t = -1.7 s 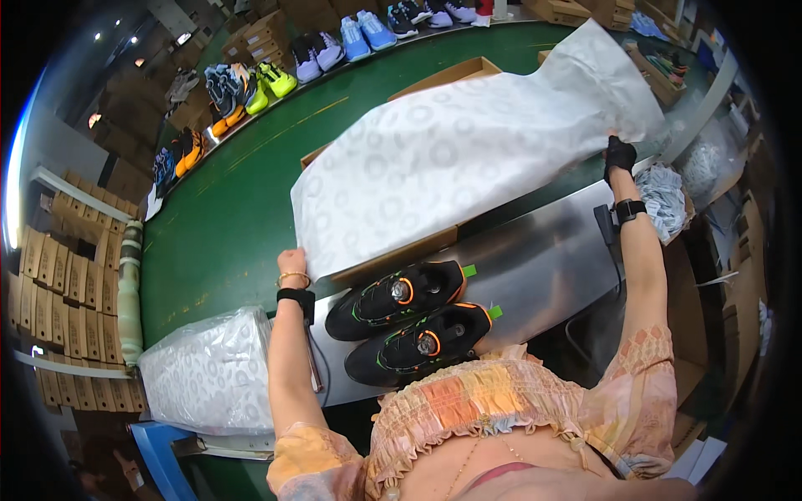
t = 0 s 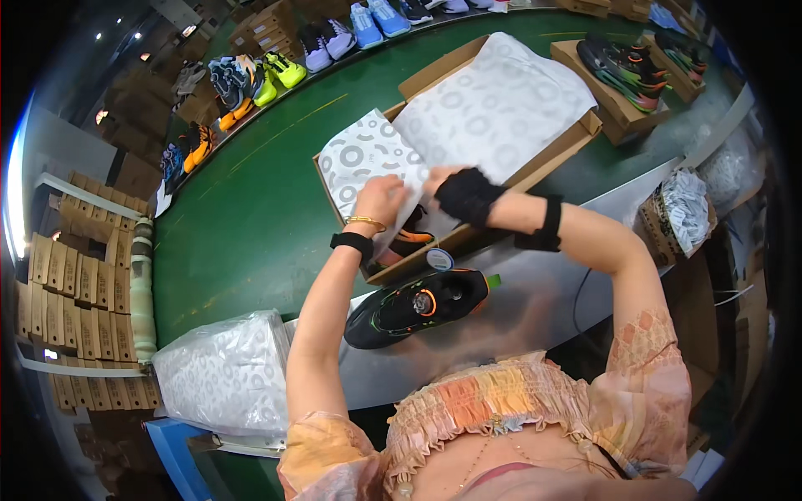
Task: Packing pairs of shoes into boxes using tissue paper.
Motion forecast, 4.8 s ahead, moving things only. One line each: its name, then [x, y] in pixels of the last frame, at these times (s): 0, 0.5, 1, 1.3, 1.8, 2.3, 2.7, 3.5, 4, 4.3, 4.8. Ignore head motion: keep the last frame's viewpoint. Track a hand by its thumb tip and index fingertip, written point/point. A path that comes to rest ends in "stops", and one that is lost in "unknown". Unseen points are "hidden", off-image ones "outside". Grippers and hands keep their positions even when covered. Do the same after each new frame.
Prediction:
brown cardboard shoebox: [432, 207] [432, 207] [432, 207] [432, 207] [405, 207] [369, 202] [357, 209] hidden hidden hidden hidden
white patterned tissue paper: [451, 138] [453, 159] [456, 142] [456, 142] [456, 142] hidden hidden hidden hidden hidden hidden
black, green and orange sneaker: [417, 307] [417, 307] [413, 281] [357, 235] [404, 180] hidden hidden hidden hidden hidden hidden
brown cardboard shoebox: [610, 100] [610, 100] [610, 100] [610, 100] [610, 100] [610, 100] [610, 100] [592, 102] [597, 119] [555, 157] [532, 217]
black, green and orange sneaker: [630, 63] [630, 63] [630, 63] [630, 63] [630, 63] [630, 63] [630, 63] [613, 61] [614, 77] [573, 99] [543, 106]
black, green and orange sneaker: [614, 75] [614, 75] [614, 75] [614, 75] [614, 75] [614, 75] [614, 75] [599, 77] [593, 92] [543, 122] [510, 143]
left hand: [407, 192]/[404, 183] [421, 246]/[407, 217] [407, 319]/[377, 277] [347, 254]/[358, 241] [391, 178]/[391, 200] [341, 222]/[346, 234] [325, 227]/[347, 220] [218, 388]/[227, 373] [222, 377]/[228, 368] [317, 309]/[309, 298] [395, 327]/[360, 300]
right hand: [436, 199]/[439, 193] [533, 250]/[535, 232] [465, 269]/[461, 268] [463, 258]/[457, 246] [480, 197]/[488, 199] [457, 212]/[434, 196] [450, 207]/[430, 196] [597, 127]/[606, 136] [564, 134]/[567, 151] [508, 182]/[510, 202] [545, 121]/[555, 102]

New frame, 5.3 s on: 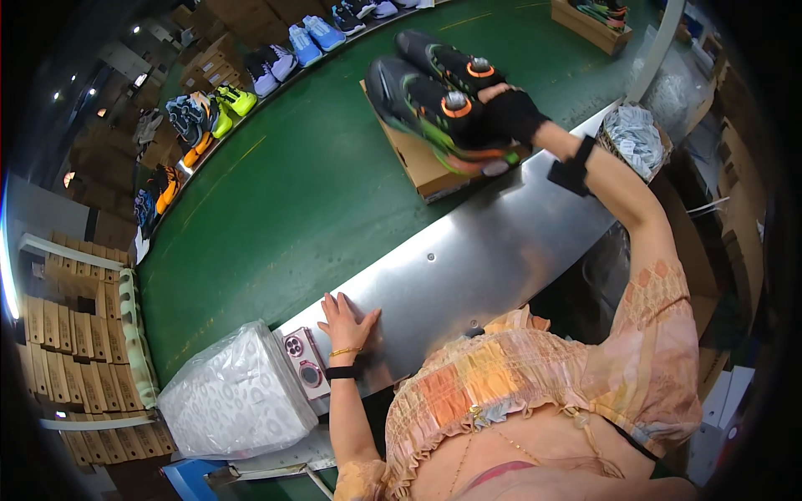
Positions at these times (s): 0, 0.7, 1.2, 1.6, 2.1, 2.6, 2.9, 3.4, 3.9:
brown cardboard shoebox: [432, 157] [432, 157] [439, 124] [405, 156] [381, 164] [346, 178] stops
black, green and orange sneaker: [457, 73] [418, 266] stops
black, green and orange sneaker: [430, 119] [445, 310] stops
white patterned tissue paper: hidden hidden [378, 171] [378, 171] [376, 173] [424, 127] [437, 134] [427, 137] [406, 146]
left hand: [376, 314]/[337, 295] [372, 250]/[359, 237] [394, 206]/[384, 194] [396, 234]/[383, 239] [391, 255]/[376, 253] [393, 197]/[364, 190] [423, 219]/[393, 209] [402, 186]/[394, 191] [298, 177]/[306, 175]
right hand: [473, 122]/[485, 107] [432, 207]/[419, 187] [446, 144]/[457, 104] [545, 116]/[562, 112] [373, 209]/[363, 206] [507, 49]/[499, 52] [584, 79]/[581, 74] [515, 153]/[491, 128] [519, 118]/[485, 101]

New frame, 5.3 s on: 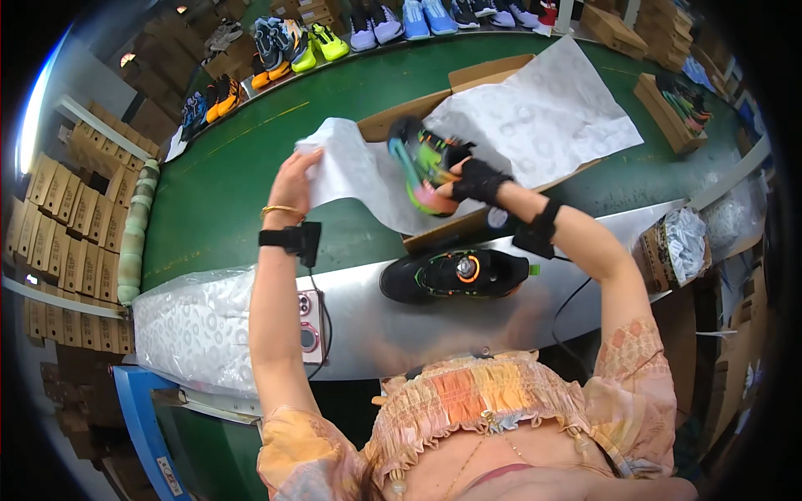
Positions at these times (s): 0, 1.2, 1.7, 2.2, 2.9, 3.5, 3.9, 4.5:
brown cardboard shoebox: [445, 169] [445, 169] [445, 169] [445, 169] [445, 169] [390, 166] [360, 189] [414, 208]
black, green and orange sneaker: [456, 276] [440, 244] [315, 181] [401, 152] hidden hidden hidden hidden
white patterned tissue paper: [482, 138] [457, 143] [457, 143] [451, 124] [377, 167] [370, 180] hidden hidden
left hand: [315, 149]/[322, 144] [433, 274]/[414, 225] [312, 164]/[334, 161] [376, 132]/[393, 133] [381, 178]/[375, 160] [329, 210]/[300, 206] [325, 216]/[321, 211] [311, 213]/[322, 210]
right hand: [442, 193]/[452, 190] [491, 225]/[476, 245] [483, 232]/[495, 187] [493, 121]/[498, 116] [400, 219]/[394, 200] [482, 171]/[483, 164] [428, 186]/[411, 163] [485, 251]/[467, 232]

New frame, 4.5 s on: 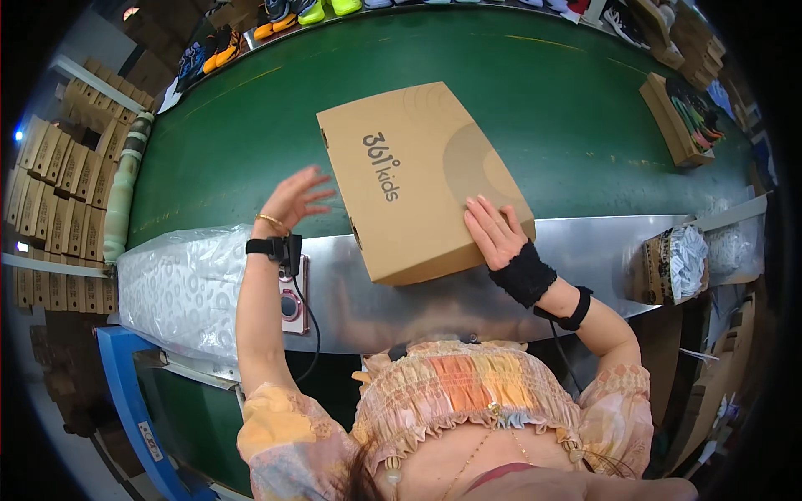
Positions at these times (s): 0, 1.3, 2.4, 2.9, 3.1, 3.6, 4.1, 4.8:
brown cardboard shoebox: [424, 182] [208, 246] [164, 424] hidden hidden hidden hidden hidden
left hand: [309, 171]/[321, 168] [176, 316]/[189, 287] [404, 282]/[378, 230] [404, 284]/[379, 223] stops
right hand: [489, 235]/[474, 213] [576, 218]/[588, 208] [607, 214]/[621, 215] stops

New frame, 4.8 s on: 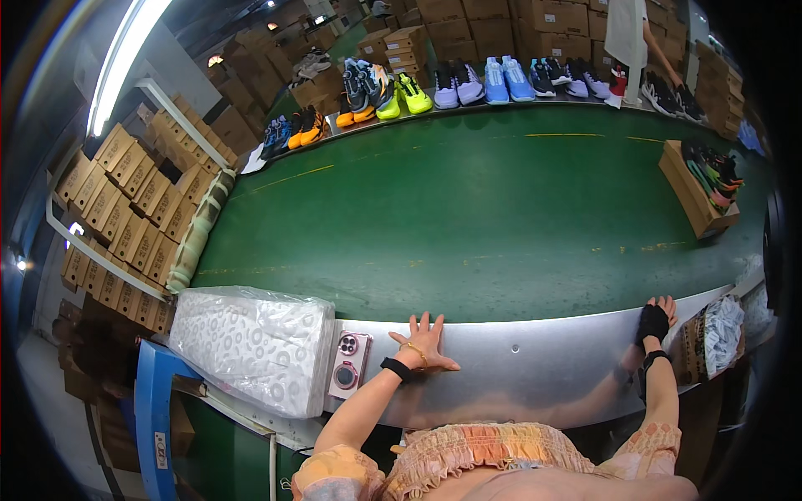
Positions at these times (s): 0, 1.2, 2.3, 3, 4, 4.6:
right hand: [654, 301]/[661, 300] [645, 295]/[643, 293] [648, 301]/[652, 305] [650, 301]/[655, 303] stops

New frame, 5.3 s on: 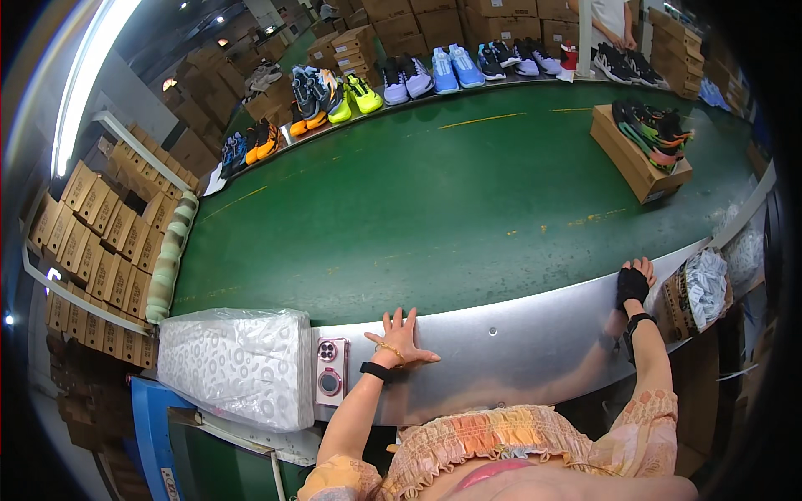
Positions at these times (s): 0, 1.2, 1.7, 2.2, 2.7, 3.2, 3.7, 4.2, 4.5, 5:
brown cardboard shoebox: [638, 160] [638, 160] [638, 160] [638, 160] [623, 160] [599, 187] [534, 249] stops
pair of black, green and orange sneakers: [650, 133] [650, 133] [650, 133] [650, 133] [637, 134] [609, 156] [529, 194] [530, 184] [601, 188] [624, 249]
right hand: [629, 265]/[635, 263] [629, 265]/[635, 264] [629, 265]/[635, 264] [633, 222]/[642, 226] [644, 177]/[640, 182] [590, 211]/[591, 220] [528, 244]/[531, 241] [545, 186]/[552, 171] [625, 192]/[631, 185] [608, 244]/[611, 226]

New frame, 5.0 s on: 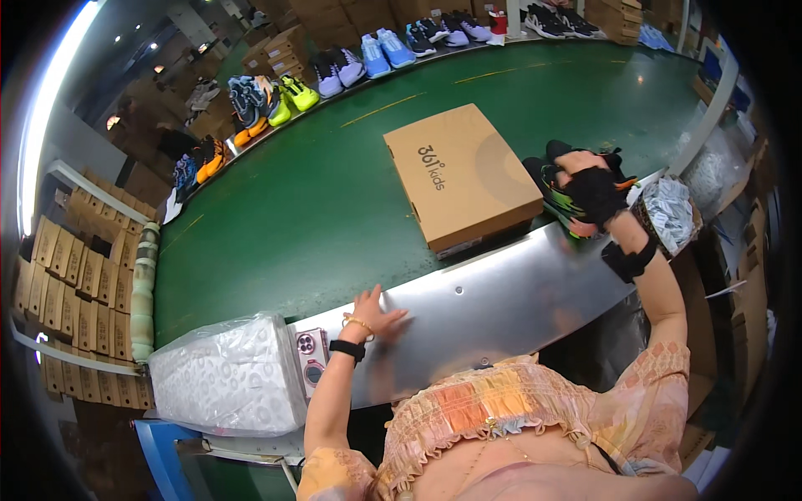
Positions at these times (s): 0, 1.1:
brown cardboard shoebox: [461, 179] [435, 199]
left hand: [404, 316]/[374, 283] [390, 278]/[379, 279]
right hand: [557, 187]/[556, 169] [652, 171]/[652, 165]

